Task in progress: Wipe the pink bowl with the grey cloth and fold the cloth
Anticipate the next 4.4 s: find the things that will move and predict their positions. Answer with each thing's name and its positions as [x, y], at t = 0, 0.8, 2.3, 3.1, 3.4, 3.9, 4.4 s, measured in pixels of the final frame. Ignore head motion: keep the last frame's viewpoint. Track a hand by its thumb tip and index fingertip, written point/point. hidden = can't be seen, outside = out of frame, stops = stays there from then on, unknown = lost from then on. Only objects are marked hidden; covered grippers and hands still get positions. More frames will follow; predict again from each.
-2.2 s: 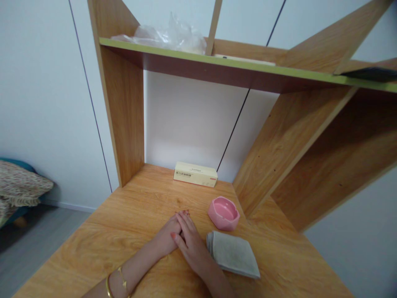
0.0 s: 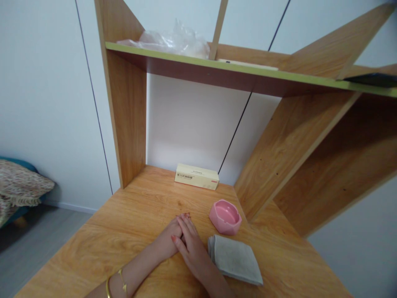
pink bowl: [226, 217] [226, 217] [226, 217] [226, 217] [226, 217] [225, 218] [189, 205]
right hand: [176, 239]/[176, 218] [175, 238]/[178, 218] [175, 238]/[178, 217] [176, 238]/[179, 217] [187, 230]/[187, 213] [234, 213]/[231, 210] [199, 205]/[193, 198]

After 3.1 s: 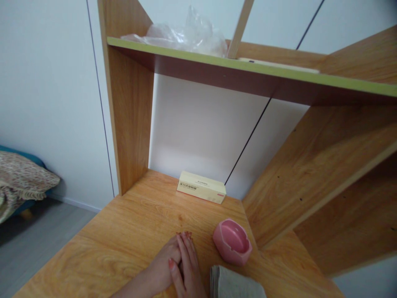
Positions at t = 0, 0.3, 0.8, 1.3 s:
pink bowl: [233, 242] [233, 242] [231, 241] [192, 222]
right hand: [173, 262]/[178, 237] [187, 255]/[188, 233] [242, 236]/[239, 230] [203, 223]/[196, 213]

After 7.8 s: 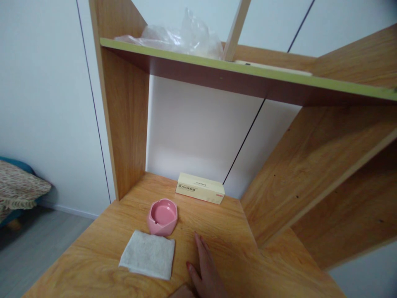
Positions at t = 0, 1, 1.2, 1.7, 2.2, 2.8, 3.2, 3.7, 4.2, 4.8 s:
pink bowl: [163, 217] [163, 217] [163, 217] [163, 217] [163, 217] [164, 217] [165, 217] [183, 226] [183, 235] [192, 251]
grey cloth: [148, 254] [148, 254] [148, 254] [163, 262] [220, 249] [220, 243] [215, 242] [213, 241] [204, 238] [210, 246]
right hand: [193, 267]/[195, 239] [192, 263]/[191, 242] [180, 273]/[176, 254] [191, 262]/[183, 255] [242, 261]/[231, 240] [231, 235]/[228, 229] [222, 239]/[219, 229] [223, 241]/[218, 231] [208, 251]/[201, 236] [207, 248]/[216, 235]

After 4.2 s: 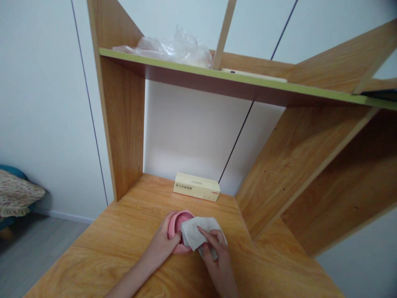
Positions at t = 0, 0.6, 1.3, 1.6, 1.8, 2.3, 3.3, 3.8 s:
pink bowl: [181, 230] [190, 244] [196, 248] [197, 247] [195, 248] [198, 254] [190, 238] [190, 244]
grey cloth: [201, 233] [207, 240] [212, 235] [211, 235] [210, 236] [212, 234] [210, 236] [209, 237]
left hand: [176, 234]/[178, 213] [191, 258]/[195, 224] [200, 265]/[208, 237] [200, 266]/[206, 235] [202, 264]/[208, 235] [202, 273]/[209, 238] [190, 254]/[184, 218] [190, 259]/[188, 222]
right hand: [205, 243]/[198, 230] [204, 242]/[212, 229] [207, 238]/[215, 222] unknown

